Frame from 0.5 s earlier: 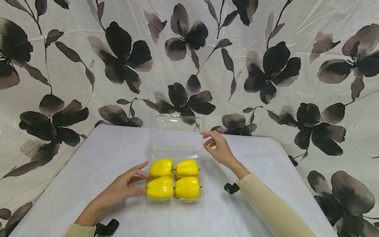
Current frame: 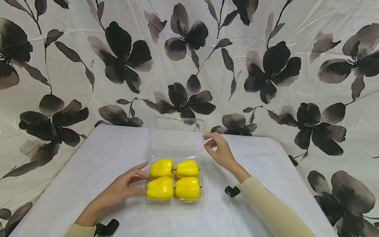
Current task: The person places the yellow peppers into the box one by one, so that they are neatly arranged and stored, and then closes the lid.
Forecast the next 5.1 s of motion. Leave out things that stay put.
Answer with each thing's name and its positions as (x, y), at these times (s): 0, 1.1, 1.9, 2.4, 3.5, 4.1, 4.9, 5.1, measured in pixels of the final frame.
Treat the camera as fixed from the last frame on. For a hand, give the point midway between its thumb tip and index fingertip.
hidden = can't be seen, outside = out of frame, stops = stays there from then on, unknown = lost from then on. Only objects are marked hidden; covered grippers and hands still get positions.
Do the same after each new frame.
clear plastic clamshell box: (175, 165) (176, 167) (175, 170) (175, 174) (175, 177) stops
right hand: (199, 141) (200, 143) (201, 155) (203, 162) (204, 177) (202, 182) (200, 184) (200, 184)

